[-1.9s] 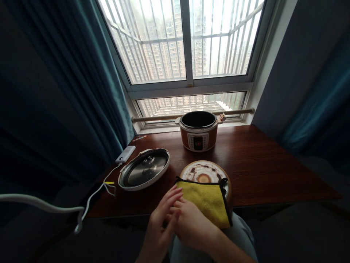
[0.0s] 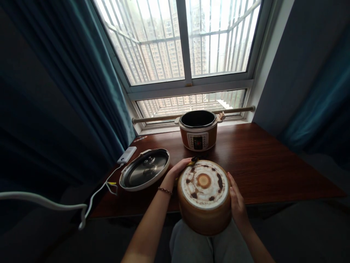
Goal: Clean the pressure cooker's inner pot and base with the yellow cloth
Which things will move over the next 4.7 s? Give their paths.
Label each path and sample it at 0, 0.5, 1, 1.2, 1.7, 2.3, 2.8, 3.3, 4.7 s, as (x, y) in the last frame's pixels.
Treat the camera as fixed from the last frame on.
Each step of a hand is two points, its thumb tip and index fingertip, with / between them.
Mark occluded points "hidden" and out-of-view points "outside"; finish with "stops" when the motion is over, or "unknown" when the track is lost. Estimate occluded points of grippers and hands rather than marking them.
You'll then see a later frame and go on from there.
yellow cloth with black trim: (192, 161) (194, 179) (192, 202) (189, 206) (179, 178) (199, 170) (196, 190) (180, 197) (203, 209)
left hand: (195, 161)/(200, 161) (197, 192)/(205, 186) (201, 226)/(211, 219) (193, 223)/(193, 210) (179, 183)/(178, 174) (207, 183)/(208, 165) (208, 224)/(213, 195) (185, 212)/(175, 196) (182, 207)/(187, 194)
right hand: (232, 189)/(229, 175) (232, 189)/(228, 175) (232, 189)/(228, 175) (232, 189)/(228, 175) (232, 189)/(228, 175) (232, 189)/(228, 176) (232, 189)/(229, 175) (233, 189)/(229, 175) (207, 227)/(204, 208)

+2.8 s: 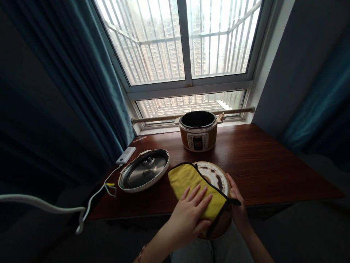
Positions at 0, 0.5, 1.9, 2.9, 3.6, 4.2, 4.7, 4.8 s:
yellow cloth with black trim: (197, 191) (181, 198) (204, 213) (211, 197) (213, 178) (222, 175) (234, 198) (236, 200)
left hand: (209, 226)/(214, 196) (185, 213)/(175, 197) (182, 208)/(187, 195) (182, 199)/(176, 187) stops
right hand: (232, 190)/(229, 176) (233, 190)/(229, 176) (208, 229)/(204, 209) (199, 221)/(195, 201) (209, 177)/(203, 174) (211, 161)/(208, 164) (239, 191)/(230, 185) (245, 197)/(236, 186)

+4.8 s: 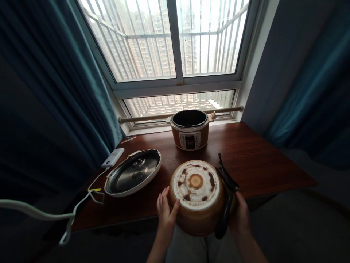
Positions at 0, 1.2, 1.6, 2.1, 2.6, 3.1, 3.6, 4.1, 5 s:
yellow cloth with black trim: (227, 196) (220, 169) (232, 178) stops
gold inner pot: (197, 197) (197, 197) (197, 196) (198, 196) (204, 194) (214, 179) (224, 167) (233, 161) (270, 159)
left hand: (175, 199)/(169, 188) (164, 206)/(164, 191) (165, 213)/(169, 214) (172, 209)/(175, 212) (177, 204)/(180, 206) (192, 185)/(196, 187) (192, 172)/(189, 167) (206, 159)/(201, 160) (228, 142)/(232, 150)
right hand: (235, 192)/(227, 182) (224, 172)/(220, 165) (231, 204)/(227, 191) (230, 216)/(229, 199) (200, 242)/(193, 231) (223, 215)/(215, 204) (238, 194)/(234, 181) (261, 173)/(262, 161) (293, 151)/(293, 146)

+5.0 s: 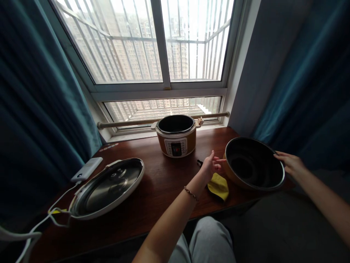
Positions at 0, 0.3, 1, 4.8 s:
right hand: (274, 157)/(274, 152) (269, 155)/(269, 151) (267, 154)/(265, 152) unknown

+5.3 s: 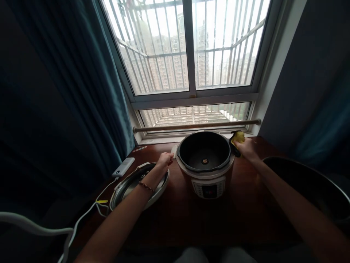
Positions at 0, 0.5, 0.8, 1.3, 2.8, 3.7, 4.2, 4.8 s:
yellow cloth with black trim: (237, 140) (248, 158) (248, 159) (251, 161) (236, 174) (201, 142) (232, 158) (207, 198)
pressure cooker base: (205, 164) (209, 183) (209, 184) (208, 185) (207, 188) (208, 187) (207, 190) (209, 190)
left hand: (174, 150)/(174, 152) (174, 166)/(170, 167) (174, 167)/(171, 168) (171, 167)/(172, 168) (195, 201)/(200, 188) (194, 198)/(199, 188) (194, 198)/(200, 189) (186, 196)/(192, 177)
right hand: (234, 141)/(238, 142) (244, 159)/(248, 160) (245, 159)/(249, 161) (254, 153)/(252, 163) (229, 177)/(233, 180) (210, 151)/(200, 151) (235, 166)/(227, 164) (202, 198)/(201, 198)

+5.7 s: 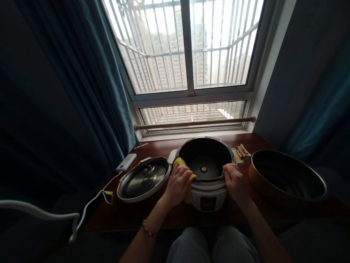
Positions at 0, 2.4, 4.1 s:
yellow cloth with black trim: (183, 175) (189, 182) (204, 146)
left hand: (192, 179)/(195, 176) (213, 176)/(208, 183) (185, 142)/(187, 145)
right hand: (226, 169)/(224, 175) (225, 169)/(224, 175) (205, 147)/(204, 149)

